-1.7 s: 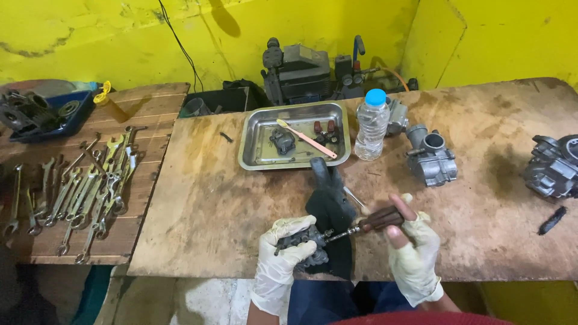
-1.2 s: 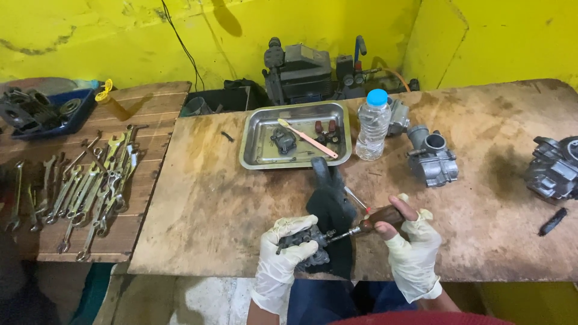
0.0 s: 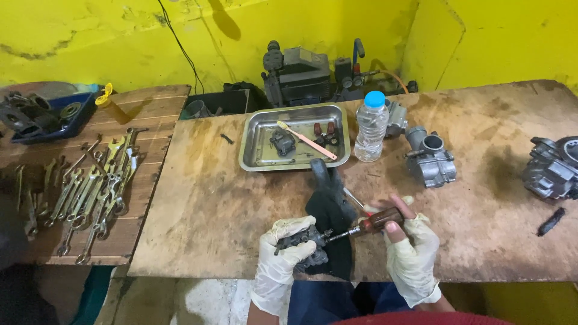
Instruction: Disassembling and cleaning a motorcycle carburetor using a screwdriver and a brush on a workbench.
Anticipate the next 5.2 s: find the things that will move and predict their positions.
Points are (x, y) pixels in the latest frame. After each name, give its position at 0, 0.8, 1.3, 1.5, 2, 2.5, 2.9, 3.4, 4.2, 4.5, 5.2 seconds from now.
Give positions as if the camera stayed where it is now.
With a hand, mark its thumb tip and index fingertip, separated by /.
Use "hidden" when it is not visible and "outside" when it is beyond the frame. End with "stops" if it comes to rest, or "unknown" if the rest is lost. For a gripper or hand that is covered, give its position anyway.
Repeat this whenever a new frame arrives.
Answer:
right hand: (389, 223)/(390, 196) (382, 222)/(392, 200) (381, 244)/(378, 222) (377, 238)/(373, 223) (385, 233)/(374, 214) (389, 232)/(375, 214) (386, 235)/(380, 219) (381, 235)/(377, 222) (380, 236)/(380, 223) (383, 236)/(378, 217) (382, 233)/(372, 207)

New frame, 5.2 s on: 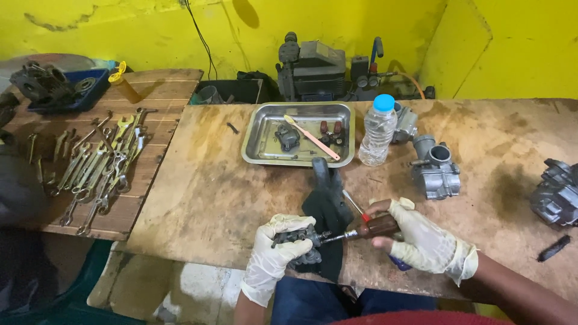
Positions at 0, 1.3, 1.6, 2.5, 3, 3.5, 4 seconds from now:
right hand: (374, 242)/(368, 214) (373, 237)/(374, 233) (381, 250)/(371, 232) (364, 244)/(351, 223) (356, 247)/(353, 234) (355, 235)/(365, 232) (358, 248)/(355, 241)

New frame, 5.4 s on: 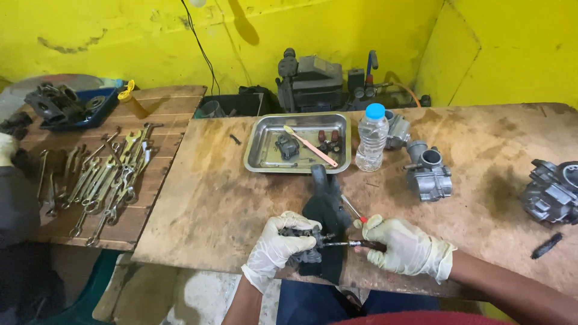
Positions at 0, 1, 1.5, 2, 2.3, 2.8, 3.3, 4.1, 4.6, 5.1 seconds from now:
brown-handled screwdriver: (368, 245) (362, 234) (358, 234) (357, 233) (357, 232) (365, 234) (363, 228) (355, 238) (363, 240) (382, 222)
right hand: (358, 252)/(377, 250) (357, 235)/(353, 220) (351, 227)/(366, 228) (367, 236)/(345, 227) (352, 235)/(346, 225) (370, 242)/(361, 237) (356, 238)/(354, 230) (354, 241)/(367, 245) (356, 244)/(382, 246) (378, 223)/(390, 232)

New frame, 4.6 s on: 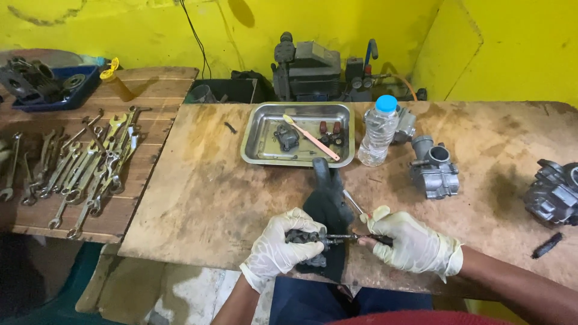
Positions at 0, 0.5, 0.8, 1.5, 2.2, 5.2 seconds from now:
small dark gray carburetor body: (308, 247) (307, 251) (306, 251) (296, 249) (297, 240) (280, 217)
brown-handled screwdriver: (371, 238) (391, 218) (385, 208) stops
left hand: (322, 245)/(323, 231) (319, 250)/(322, 231) (319, 252)/(320, 233) (305, 254)/(301, 232) (282, 251)/(300, 212) (256, 217)/(290, 197)
right hand: (362, 241)/(389, 243) (387, 220)/(398, 229) (380, 213)/(386, 207) (321, 267)/(317, 241) (314, 251)/(312, 223) unknown

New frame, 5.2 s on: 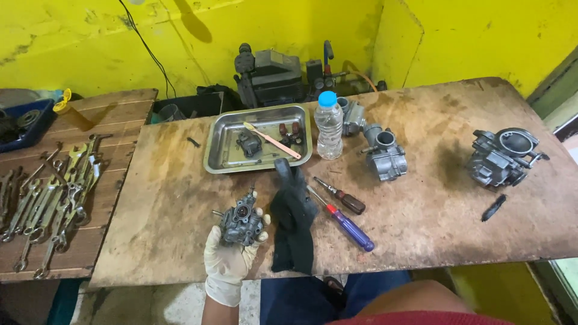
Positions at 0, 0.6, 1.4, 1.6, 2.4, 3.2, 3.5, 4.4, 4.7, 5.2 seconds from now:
small black ring-shaped part: hidden hidden hidden hidden (261, 164) (235, 221) (242, 217) (249, 213) (248, 214) (253, 209)
left hand: (215, 227)/(250, 203) (212, 224)/(245, 202) (216, 227)/(248, 206) (214, 227)/(246, 208) (215, 228)/(246, 209) (218, 226)/(248, 208) (221, 226)/(249, 207) (228, 226)/(249, 207) stops

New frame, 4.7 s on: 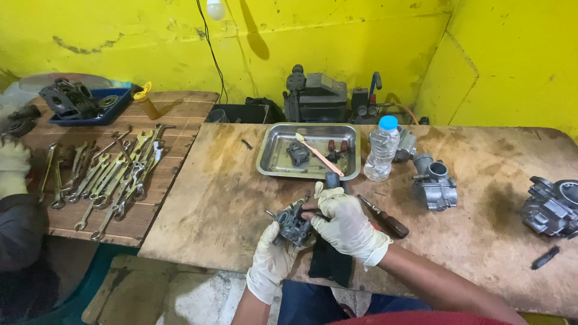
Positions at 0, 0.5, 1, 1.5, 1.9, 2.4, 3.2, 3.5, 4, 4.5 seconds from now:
small dark gray carburetor body: (294, 226) (293, 224) (296, 226) (296, 226) (296, 226) (297, 227) (301, 221) (305, 207) (297, 212) (296, 218)
left hand: (276, 222)/(295, 208) (276, 222)/(295, 207) (278, 222)/(297, 207) (277, 222)/(296, 209) (276, 221)/(297, 210) (280, 224)/(300, 210) (283, 213)/(305, 205) (287, 196)/(309, 187) (286, 184)/(302, 189) (301, 194)/(298, 200)
right hand: (304, 216)/(325, 218) (315, 210)/(314, 206) (307, 209)/(304, 210) (305, 213)/(328, 219) (303, 213)/(324, 217) (304, 216)/(311, 212) (309, 207)/(308, 201) (317, 194)/(320, 191) (307, 201)/(311, 201) (309, 213)/(311, 212)

